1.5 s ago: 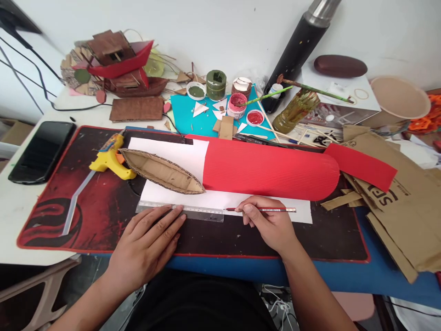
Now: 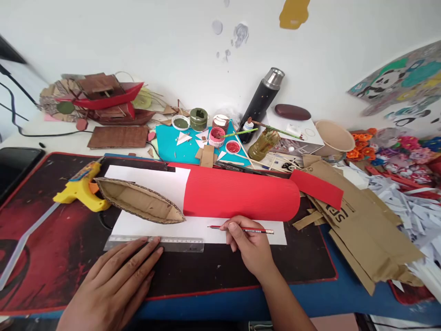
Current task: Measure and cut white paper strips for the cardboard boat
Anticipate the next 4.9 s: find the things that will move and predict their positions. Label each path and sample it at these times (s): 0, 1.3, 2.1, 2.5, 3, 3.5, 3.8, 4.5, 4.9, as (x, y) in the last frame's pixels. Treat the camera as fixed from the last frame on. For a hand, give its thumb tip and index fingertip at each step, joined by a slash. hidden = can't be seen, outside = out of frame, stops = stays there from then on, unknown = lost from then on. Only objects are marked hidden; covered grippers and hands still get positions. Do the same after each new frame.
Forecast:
clear plastic ruler: (156, 244) (156, 244) (156, 244) (156, 244) (156, 244) (156, 244) (157, 244) (161, 247) (204, 258)
left hand: (146, 272)/(165, 250) (146, 270)/(167, 247) (146, 271)/(165, 249) (146, 269)/(165, 247) (147, 268)/(166, 247) (147, 268)/(166, 246) (146, 267)/(166, 247) (155, 273)/(174, 252) (203, 292)/(211, 266)
right hand: (229, 221)/(220, 232) (230, 219)/(223, 233) (228, 220)/(222, 234) (228, 220)/(222, 234) (228, 220)/(222, 235) (229, 221)/(223, 238) (228, 221)/(222, 238) (231, 219)/(225, 235) (237, 216)/(229, 233)

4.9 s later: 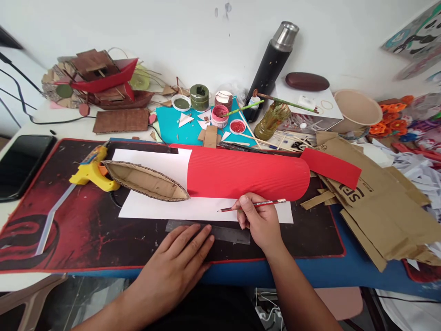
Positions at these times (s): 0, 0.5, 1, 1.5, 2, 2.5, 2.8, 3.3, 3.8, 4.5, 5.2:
clear plastic ruler: (209, 233) (215, 260) (221, 256) (231, 228) (233, 225) (235, 226) (236, 226) (238, 225) (239, 225) stops
red pencil: (252, 205) (252, 206) (252, 205) (256, 200) (263, 213) (274, 206) (276, 208) (274, 205) (262, 210) (266, 210) (267, 209)
left hand: (210, 262)/(216, 240) (201, 271)/(222, 255) (208, 266)/(223, 251) (224, 237)/(232, 226) (217, 240)/(227, 230) (196, 229)/(205, 217) (197, 229)/(205, 217) (197, 228)/(205, 219) (196, 229)/(206, 216) (199, 236)/(211, 224) (199, 239)/(211, 227)
right hand: (240, 194)/(233, 210) (240, 194)/(233, 210) (240, 194)/(232, 210) (249, 188)/(242, 206) (254, 201)/(245, 218) (264, 194)/(254, 210) (263, 195)/(253, 210) (263, 193)/(254, 209) (249, 198)/(241, 214) (254, 198)/(247, 215) (255, 198)/(247, 213)

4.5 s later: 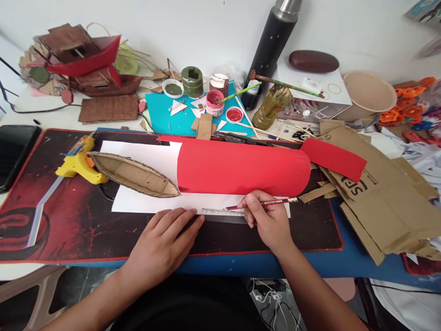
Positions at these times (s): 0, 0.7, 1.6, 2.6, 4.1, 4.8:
red pencil: (260, 204) (262, 203) (265, 202) (265, 200) (246, 210) (245, 210)
right hand: (248, 192)/(240, 209) (249, 192)/(241, 207) (253, 191)/(245, 206) (252, 188)/(244, 204) (229, 202)/(222, 215) (227, 203)/(221, 215)

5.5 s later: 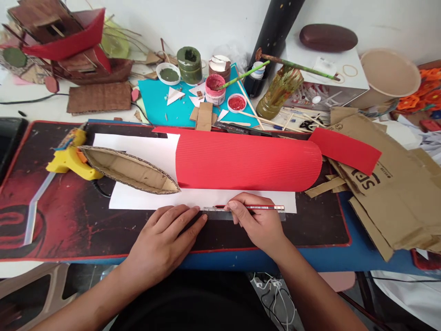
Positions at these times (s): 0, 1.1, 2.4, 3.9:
red pencil: (249, 207) (249, 207) (252, 205) (256, 203)
unpainted cardboard boat hull: (130, 170) (130, 170) (126, 173) (94, 145)
left hand: (193, 229)/(206, 217) (193, 228)/(206, 217) (135, 189)/(153, 178) (94, 167)/(113, 163)
right hand: (230, 200)/(223, 213) (229, 200)/(224, 213) (237, 197)/(230, 211) (242, 193)/(233, 206)

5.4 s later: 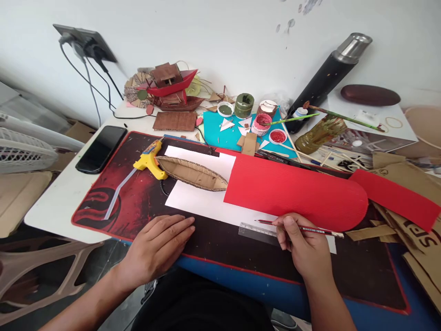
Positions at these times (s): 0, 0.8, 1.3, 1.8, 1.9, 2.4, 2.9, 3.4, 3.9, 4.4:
red pencil: (299, 227) (299, 227) (299, 228) (299, 228) (299, 227) (298, 228) (295, 231) (290, 233) (293, 232) (295, 233)
left hand: (183, 237)/(195, 228) (177, 223)/(192, 212) (178, 223)/(189, 215) (179, 225)/(188, 218) (180, 225)/(189, 218) (180, 224)/(189, 217) (180, 224)/(190, 217) (179, 224)/(190, 217) (197, 210)/(216, 201) (225, 182)/(261, 181)
right hand: (284, 213)/(274, 226) (284, 214)/(272, 227) (284, 214)/(272, 227) (282, 213)/(272, 226) (282, 213)/(272, 226) (282, 215)/(271, 226) (277, 221)/(268, 231) (273, 222)/(264, 232) (280, 219)/(265, 228) (287, 222)/(268, 230)

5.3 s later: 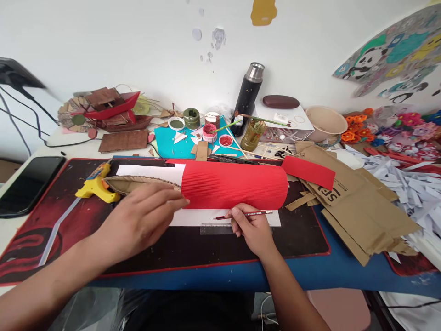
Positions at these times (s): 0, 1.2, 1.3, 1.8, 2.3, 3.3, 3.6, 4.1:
clear plastic ruler: (236, 228) (236, 228) (236, 228) (236, 228) (230, 227) (171, 240) (150, 246) (180, 216)
red pencil: (243, 215) (246, 213) (245, 213) (245, 213) (244, 213) (216, 233) (212, 231) (232, 227)
left hand: (173, 208)/(191, 202) (156, 243)/(171, 231) (159, 241)/(173, 230) (134, 193)/(149, 186) (203, 237)/(202, 225) (121, 243)/(133, 243) (86, 241)/(102, 242) (116, 184)/(126, 174)
right hand: (232, 206)/(226, 220) (233, 205)/(229, 217) (233, 205)/(230, 217) (232, 205)/(227, 217) (232, 204)/(227, 219) (201, 234)/(189, 240) (188, 240)/(184, 235) (205, 228)/(202, 235)

